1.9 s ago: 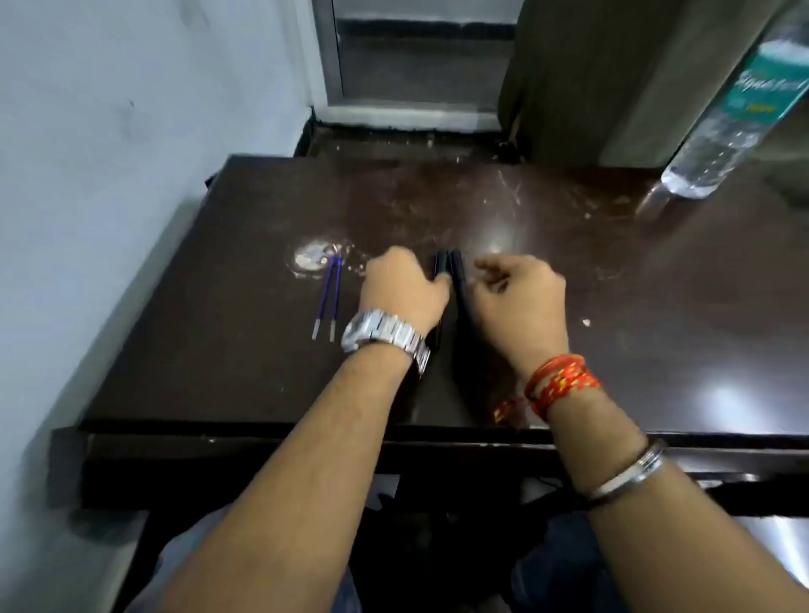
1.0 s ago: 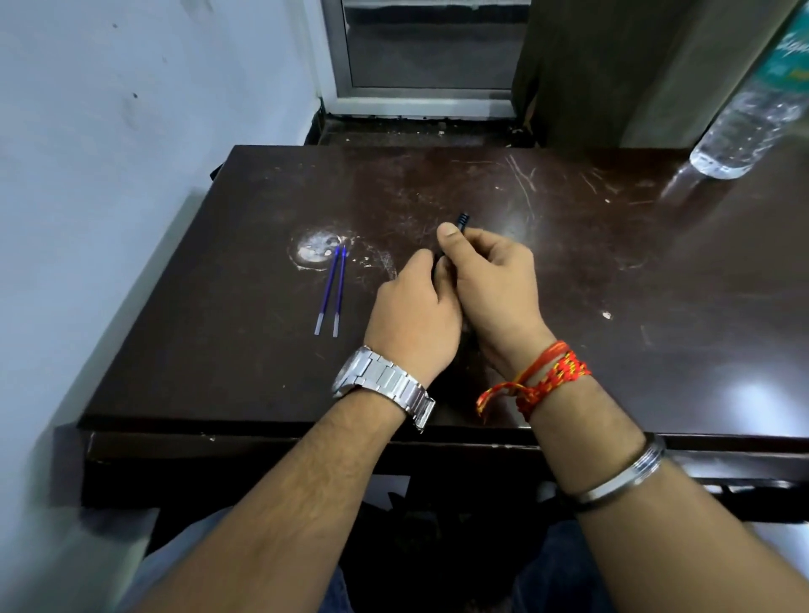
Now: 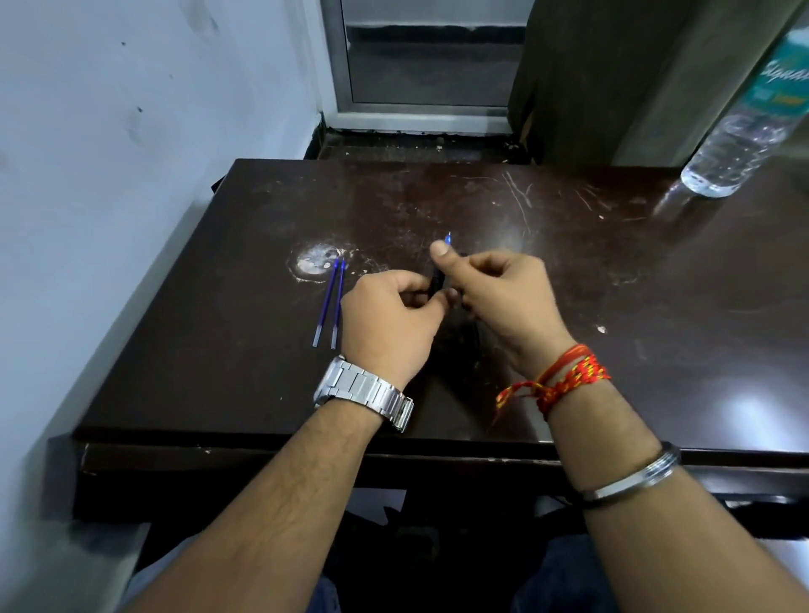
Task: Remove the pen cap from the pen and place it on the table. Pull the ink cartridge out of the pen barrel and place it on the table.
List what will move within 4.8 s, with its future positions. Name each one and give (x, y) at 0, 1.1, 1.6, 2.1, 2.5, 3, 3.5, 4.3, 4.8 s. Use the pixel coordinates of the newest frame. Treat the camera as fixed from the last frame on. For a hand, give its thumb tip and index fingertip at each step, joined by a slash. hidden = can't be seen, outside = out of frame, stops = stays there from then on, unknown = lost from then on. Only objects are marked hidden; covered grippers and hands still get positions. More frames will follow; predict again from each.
black pen barrel: (435, 286) (434, 281) (435, 278) (436, 281) (442, 289) (423, 292) (433, 296) (430, 312) (421, 304)
black pen grip with blue tip: (445, 249) (445, 242) (445, 243) (448, 245) (504, 206) (509, 286) (504, 303) (515, 290) (521, 284)
blue ink cartridge: hidden hidden hidden hidden (465, 259) (435, 261) (445, 268) (487, 300) (482, 315)
left hand: (452, 286)/(438, 288) (441, 279)/(443, 280) (441, 278)/(439, 272) (443, 280)/(444, 275) (453, 287)/(448, 288) (438, 282)/(433, 286) (447, 290)/(441, 299) (444, 310)/(435, 321) (435, 297)/(427, 307)
right hand: (437, 240)/(448, 282) (437, 246)/(445, 232) (449, 247)/(452, 229) (447, 248)/(456, 231) (485, 218)/(506, 214) (515, 282)/(515, 285) (479, 232)/(486, 279) (460, 269)/(482, 278) (521, 284)/(539, 287)

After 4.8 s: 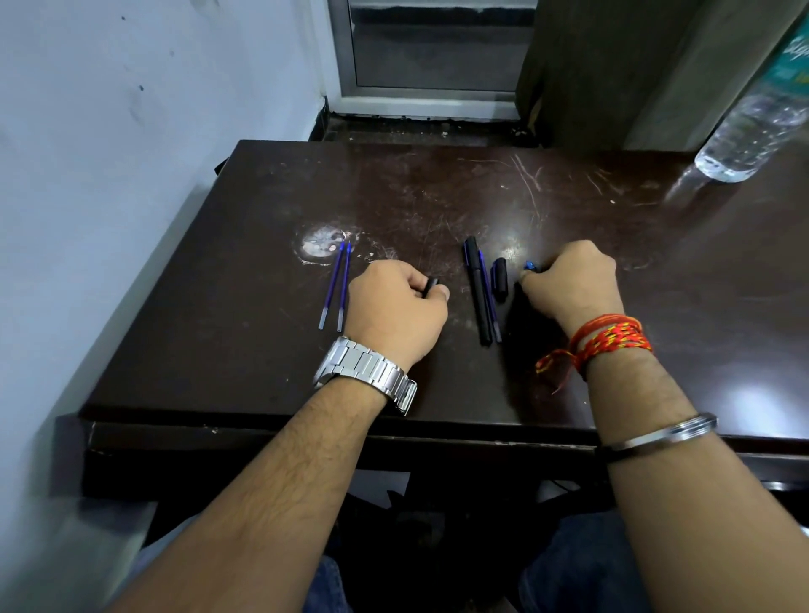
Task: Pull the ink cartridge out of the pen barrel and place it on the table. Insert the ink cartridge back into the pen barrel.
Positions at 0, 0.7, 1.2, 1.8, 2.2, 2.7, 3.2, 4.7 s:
black pen barrel: (429, 287) hidden hidden (428, 278) (414, 260) (407, 248) (431, 262) (420, 259)
black pen grip with blue tip: (530, 268) hidden hidden hidden hidden (540, 269) (556, 270) (440, 208)
blue ink cartridge: (345, 286) (346, 252) (368, 258) (494, 199) (443, 184) (418, 206) (449, 224) hidden
left hand: (442, 280)/(435, 290) (361, 292)/(351, 294) (371, 287)/(360, 294) (454, 288)/(439, 301) (453, 258)/(437, 277) (427, 245)/(438, 264) (449, 256)/(455, 277) (437, 249)/(448, 269)
right hand: (530, 268)/(549, 271) (521, 244)/(539, 265) (451, 232)/(460, 255) (469, 193)/(460, 215) (541, 152)/(485, 220) (527, 278)/(539, 279) (553, 273)/(564, 278) (425, 226)/(468, 206)

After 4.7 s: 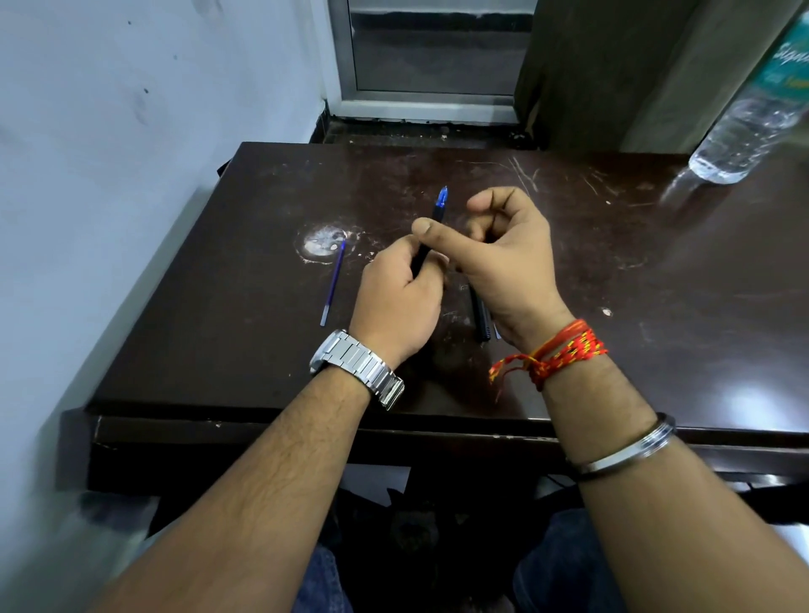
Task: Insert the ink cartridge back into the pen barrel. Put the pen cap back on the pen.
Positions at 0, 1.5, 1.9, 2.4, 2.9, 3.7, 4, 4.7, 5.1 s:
black pen barrel: (420, 257) (427, 259) (425, 263) (424, 263) (374, 267) (393, 296) (410, 303) (440, 299) (429, 303)
black pen cap with blue clip: hidden hidden hidden hidden hidden (495, 268) (501, 258) (465, 208) (435, 235)
black pen grip with blue tip: (439, 207) (442, 208) (442, 210) (441, 211) (388, 244) (398, 247) (411, 250) (449, 253) (433, 254)
left hand: (436, 247)/(447, 267) (446, 251)/(453, 267) (443, 254)/(449, 253) (437, 258)/(447, 264) (387, 262)/(378, 273) (415, 270)/(397, 287) (430, 279)/(412, 287) (459, 286)/(447, 298) (442, 272)/(432, 295)
right hand: (425, 224)/(466, 205) (424, 221)/(436, 215) (424, 223)/(441, 220) (426, 226)/(431, 223) (465, 215)/(460, 226) (497, 270)/(499, 269) (499, 257)/(507, 263) (465, 214)/(462, 208) (433, 245)/(434, 200)

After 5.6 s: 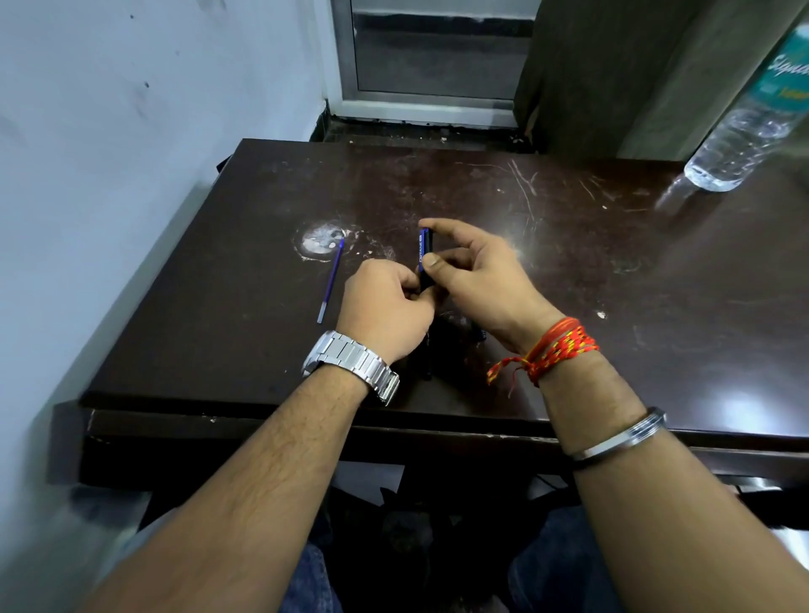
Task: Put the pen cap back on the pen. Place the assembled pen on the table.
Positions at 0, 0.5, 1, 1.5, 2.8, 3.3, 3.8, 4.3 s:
black pen barrel: (426, 310) (351, 310) hidden hidden (362, 282) stops
black pen cap with blue clip: (425, 250) (358, 250) (365, 251) stops
black pen barrel: (479, 330) (479, 330) (473, 303) (407, 272) (426, 270) (446, 285) (440, 273) (438, 264)
black pen cap with blue clip: hidden hidden (467, 254) (401, 224) hidden hidden hidden hidden
black pen grip with blue tip: hidden hidden hidden hidden (434, 247) (454, 232) (446, 233) (444, 232)
left hand: (437, 286)/(422, 308) (377, 274)/(345, 275) (383, 255)/(354, 268) (418, 245)/(416, 278) (438, 264)/(442, 277) (454, 268)/(423, 241) (441, 267)/(405, 240) (443, 265)/(403, 241)
right hand: (426, 259)/(415, 223) (449, 255)/(447, 248) (461, 284)/(485, 280) (412, 287)/(415, 298) (508, 260)/(528, 270) (436, 228)/(437, 257) (437, 238)/(447, 229) (443, 233)/(448, 220)

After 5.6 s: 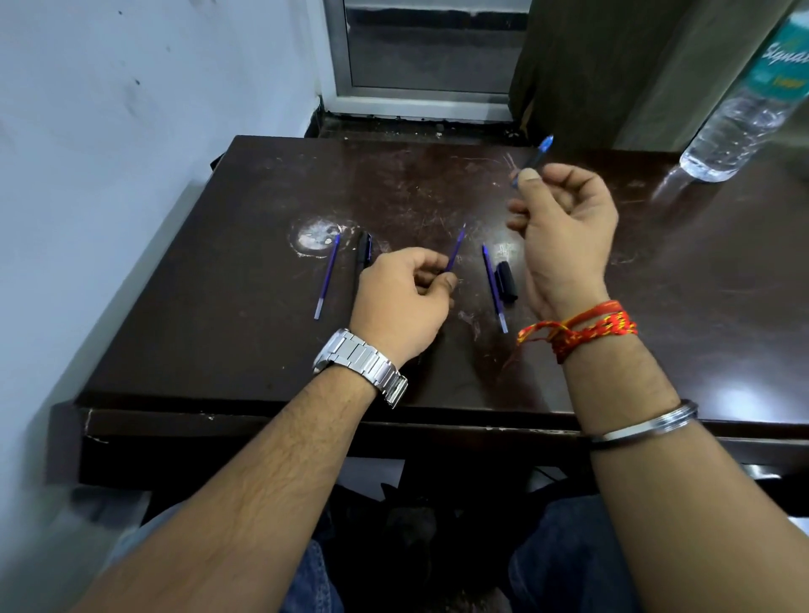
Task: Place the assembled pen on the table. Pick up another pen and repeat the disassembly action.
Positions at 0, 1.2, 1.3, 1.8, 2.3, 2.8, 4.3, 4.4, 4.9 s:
black pen barrel: (445, 277) (435, 273) hidden hidden hidden hidden (397, 251) (397, 252) (403, 259)
black pen grip with blue tip: (540, 155) hidden hidden hidden hidden hidden (513, 270) stops
blue ink cartridge: (455, 250) (443, 247) (447, 245) (476, 279) (459, 292) (465, 290) stops
blue ink cartridge: (327, 277) (327, 277) (327, 277) (327, 277) (327, 277) (332, 264) (405, 204) (405, 209) (410, 223)
left hand: (449, 277)/(453, 263) (438, 273)/(439, 267) (440, 277)/(441, 264) (438, 280)/(438, 271) (423, 274)/(425, 267) (327, 290)/(321, 282) (430, 239)/(420, 208) (423, 243)/(420, 214) (415, 257)/(425, 241)
right hand: (525, 175)/(546, 175) (431, 239)/(444, 275) (428, 248)/(435, 276) (449, 247)/(478, 268) (445, 270)/(468, 275) (457, 276)/(468, 276) (558, 151)/(498, 210) (552, 169)/(515, 216) (528, 260)/(527, 263)

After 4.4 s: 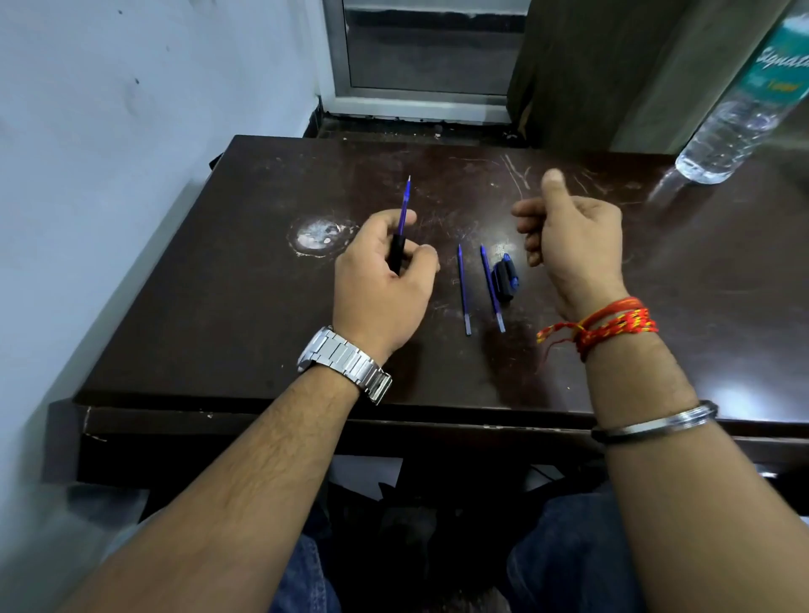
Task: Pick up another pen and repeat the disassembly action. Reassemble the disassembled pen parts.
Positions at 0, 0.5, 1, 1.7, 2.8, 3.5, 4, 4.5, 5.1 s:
black pen barrel: (396, 252) (401, 258) (413, 261) (422, 265) (415, 261) (412, 262) (414, 261) (415, 261) (407, 232)
black pen grip with blue tip: (511, 270) (511, 267) (518, 225) (452, 192) (434, 219) (429, 216) (431, 216) (433, 218) (414, 213)
blue ink cartridge: (403, 209) (409, 223) (424, 230) (438, 235) hidden hidden hidden hidden hidden
left hand: (422, 242)/(419, 213) (414, 256)/(423, 240) (425, 261)/(441, 255) (439, 262)/(451, 247) (425, 260)/(418, 218) (423, 260)/(416, 217) (424, 259)/(426, 219) (429, 255)/(426, 219) (411, 220)/(426, 248)
right hand: (549, 170)/(512, 216) (525, 260)/(524, 263) (517, 228)/(515, 236) (449, 212)/(453, 198) (409, 236)/(424, 213) (409, 237)/(427, 218) (412, 228)/(430, 227) (411, 229)/(434, 231) (509, 260)/(511, 262)

